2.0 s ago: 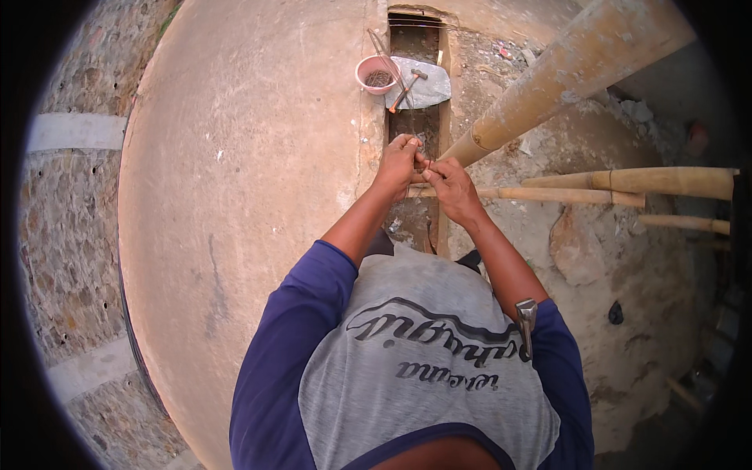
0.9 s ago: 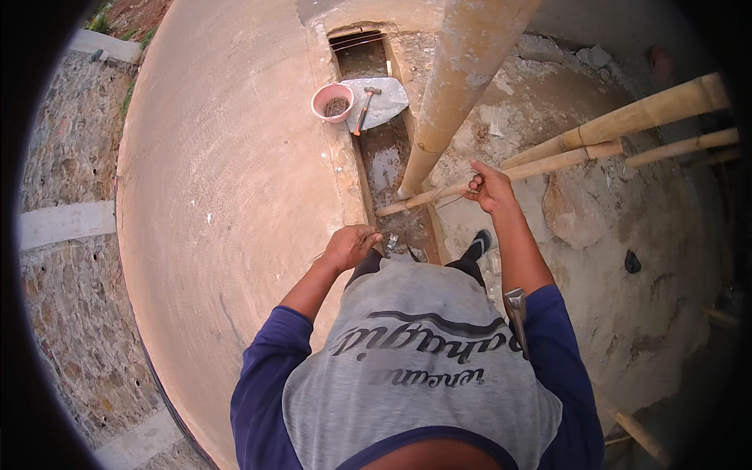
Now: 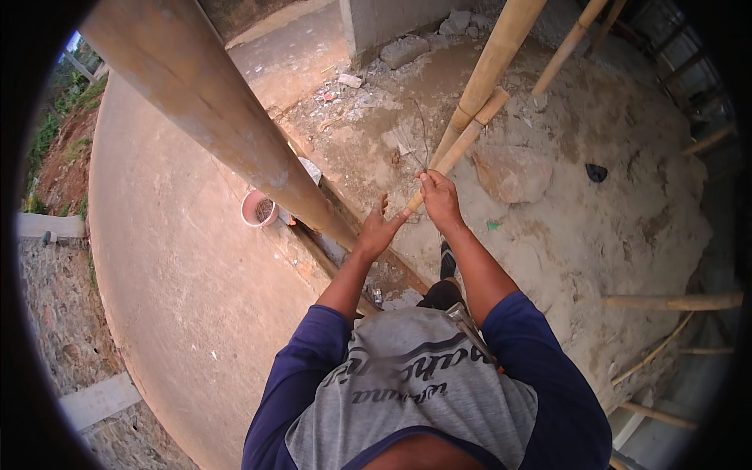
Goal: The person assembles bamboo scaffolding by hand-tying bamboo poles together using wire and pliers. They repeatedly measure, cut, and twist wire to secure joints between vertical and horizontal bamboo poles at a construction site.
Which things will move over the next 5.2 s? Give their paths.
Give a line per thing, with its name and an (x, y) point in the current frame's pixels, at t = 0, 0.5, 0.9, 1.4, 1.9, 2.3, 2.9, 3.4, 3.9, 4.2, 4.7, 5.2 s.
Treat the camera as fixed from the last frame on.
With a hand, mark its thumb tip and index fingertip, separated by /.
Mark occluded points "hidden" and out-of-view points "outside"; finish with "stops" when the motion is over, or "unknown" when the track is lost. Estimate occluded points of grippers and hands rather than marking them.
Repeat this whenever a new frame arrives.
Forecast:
bundle of tie wire: (423, 155) (412, 175) (429, 180) (392, 193) (387, 186) (493, 175) (499, 136) (503, 123) (457, 113) (455, 115) (504, 172) (490, 199)
pliers with black and orange handles: (475, 336) (497, 334) (487, 335) (500, 331) (495, 332) (501, 324) (526, 247) (546, 215) (545, 221) (551, 218) (563, 249) (576, 243)
left hand: (402, 211)/(386, 194) (347, 121)/(369, 140) (389, 129)/(406, 155) (349, 126)/(359, 143) (312, 114)/(328, 126) (396, 131)/(387, 130) (441, 100)/(432, 101) (440, 109)/(443, 91) (449, 109)/(450, 105) (452, 115)/(447, 119) (432, 134)/(424, 133) (447, 173)/(445, 174)
right hand: (422, 178)/(414, 181) (434, 183)/(432, 190) (435, 186)/(432, 189) (416, 223)/(411, 229) (420, 216)/(417, 227) (501, 217)/(494, 213) (513, 150)/(510, 148) (509, 125)/(504, 123) (499, 133)/(496, 131) (494, 138)/(491, 141) (531, 187)/(532, 191) (525, 194)/(524, 198)

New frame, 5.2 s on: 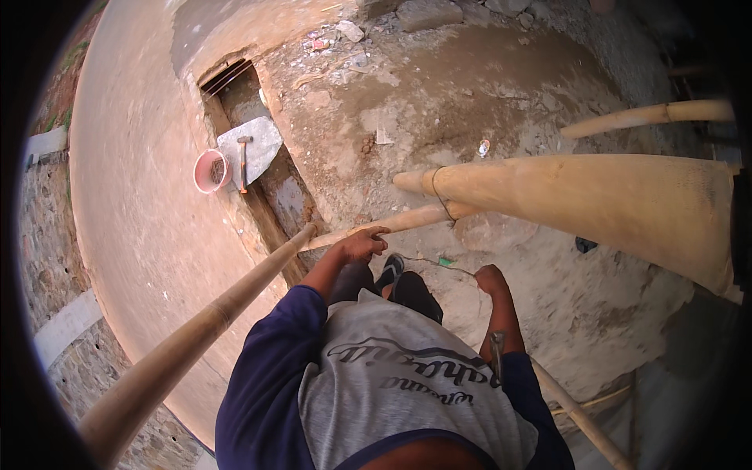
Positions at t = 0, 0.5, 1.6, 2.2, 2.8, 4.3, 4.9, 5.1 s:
bundle of tie wire: (437, 263) (503, 222) (415, 270) (481, 283) (491, 233) (476, 176) (415, 259) (395, 231)
pliers with black and orange handles: (498, 356) (516, 349) (517, 339) (501, 384) (469, 274) (499, 216) stops
left hand: (384, 247)/(388, 234) (377, 219)/(377, 213) (379, 242)/(376, 245) (514, 418)/(512, 409) (496, 265)/(494, 263) (345, 241)/(340, 240) (364, 213)/(377, 222) (396, 168)/(394, 163)
right hand: (477, 276)/(476, 277) (511, 238)/(511, 236) (445, 290)/(446, 293) (493, 315)/(494, 320) (460, 306)/(461, 298) (491, 209)/(488, 206) (438, 283)/(431, 284) (402, 257)/(396, 253)

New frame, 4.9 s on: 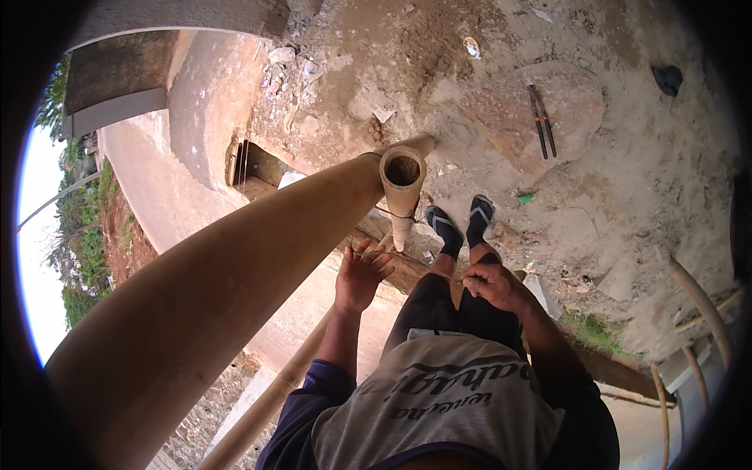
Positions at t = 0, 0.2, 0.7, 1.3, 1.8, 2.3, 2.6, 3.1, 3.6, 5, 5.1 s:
bundle of tie wire: (425, 266) (378, 252) (380, 226) (381, 237) (404, 248) (515, 163) (501, 171) (443, 124) (380, 139) (430, 180) (425, 188)
left hand: (343, 248)/(372, 241) (314, 204)/(319, 193) (361, 124)/(368, 127) (341, 187)/(345, 186) (349, 209)/(354, 201) (325, 209)/(321, 191) (339, 182)/(329, 165) (359, 163)/(355, 145) (356, 196)/(364, 197) (373, 211)/(381, 218) (373, 217)/(381, 223)
right hand: (467, 281)/(463, 283) (400, 277)/(396, 272) (407, 248)/(406, 242) (414, 274)/(414, 272) (443, 269)/(442, 271) (562, 248)/(565, 228) (372, 177)/(377, 171) (363, 142)/(357, 132) (435, 149)/(436, 152) (432, 196)/(433, 206) (428, 202)/(428, 214)

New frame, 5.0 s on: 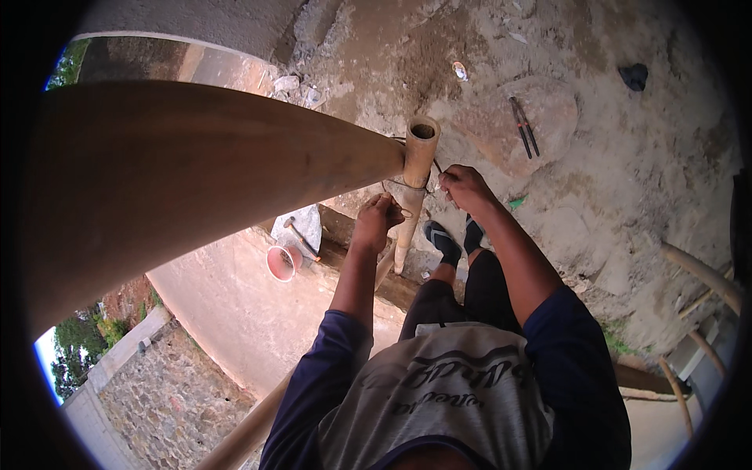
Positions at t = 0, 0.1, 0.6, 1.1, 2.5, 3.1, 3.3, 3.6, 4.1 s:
bundle of tie wire: (436, 164) (433, 169) (404, 185) (404, 185) (410, 187) stops
left hand: (388, 195)/(394, 202) (389, 198)/(395, 205) (394, 188)/(406, 189) (398, 186)/(413, 185) (413, 195)/(415, 208) (422, 193)/(424, 203) (418, 195)/(422, 203) stops
right hand: (439, 177)/(440, 187) (437, 180)/(437, 191) (423, 183)/(429, 194) (416, 196)/(431, 196) (427, 193)/(428, 205) (434, 191)/(439, 201) (435, 188)/(440, 198) stops

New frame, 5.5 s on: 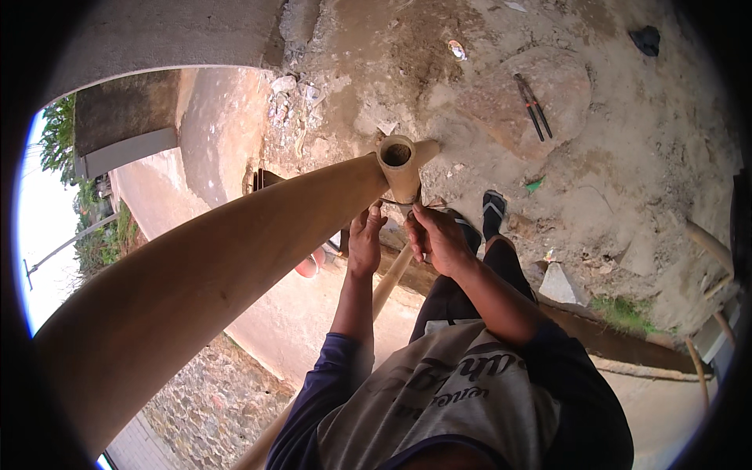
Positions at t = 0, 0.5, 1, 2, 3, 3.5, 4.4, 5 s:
pliers with black and orange handles: (532, 106) (532, 106) (532, 124) (456, 245) (483, 233) (468, 261) (482, 211) (478, 218)
left hand: (375, 208)/(370, 193) (373, 212)/(371, 203) (376, 211)/(380, 207) (417, 208)/(426, 220) (483, 221)/(485, 209) (463, 261)/(470, 230) (413, 214)/(421, 192) (414, 203)/(426, 190)
right hand: (420, 210)/(411, 229) (537, 141)/(553, 125) (530, 154)/(526, 152) (489, 279)/(472, 243) (509, 240)/(510, 216) (490, 276)/(478, 266) (527, 237)/(503, 189) (519, 251)/(498, 200)

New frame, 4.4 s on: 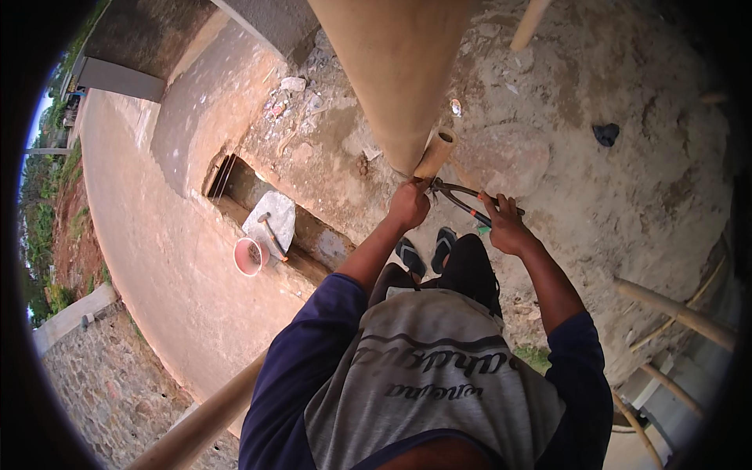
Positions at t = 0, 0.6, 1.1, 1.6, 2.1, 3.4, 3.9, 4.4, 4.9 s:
bundle of tie wire: (428, 182) (428, 184) (426, 187) (407, 180) (407, 180) (405, 180) (401, 183) (406, 181) (411, 177)
pliers with black and orange handles: (472, 204) (471, 206) (477, 192) (473, 211) (483, 201) (471, 203) (467, 225) (473, 213) (461, 219)
left hand: (421, 196)/(430, 182) (422, 189)/(431, 184) (422, 192)/(431, 184) (472, 219)/(473, 212) (478, 189)/(486, 191) (478, 206)/(487, 200) (463, 196)/(473, 201) (478, 200)/(479, 207) (474, 221)/(458, 222)
right hand: (498, 232)/(487, 195) (494, 237)/(483, 201) (512, 211)/(493, 181) (496, 245)/(482, 214) (512, 223)/(490, 197) (492, 230)/(487, 203) (469, 242)/(461, 250) (481, 239)/(486, 238) (459, 252)/(461, 248)

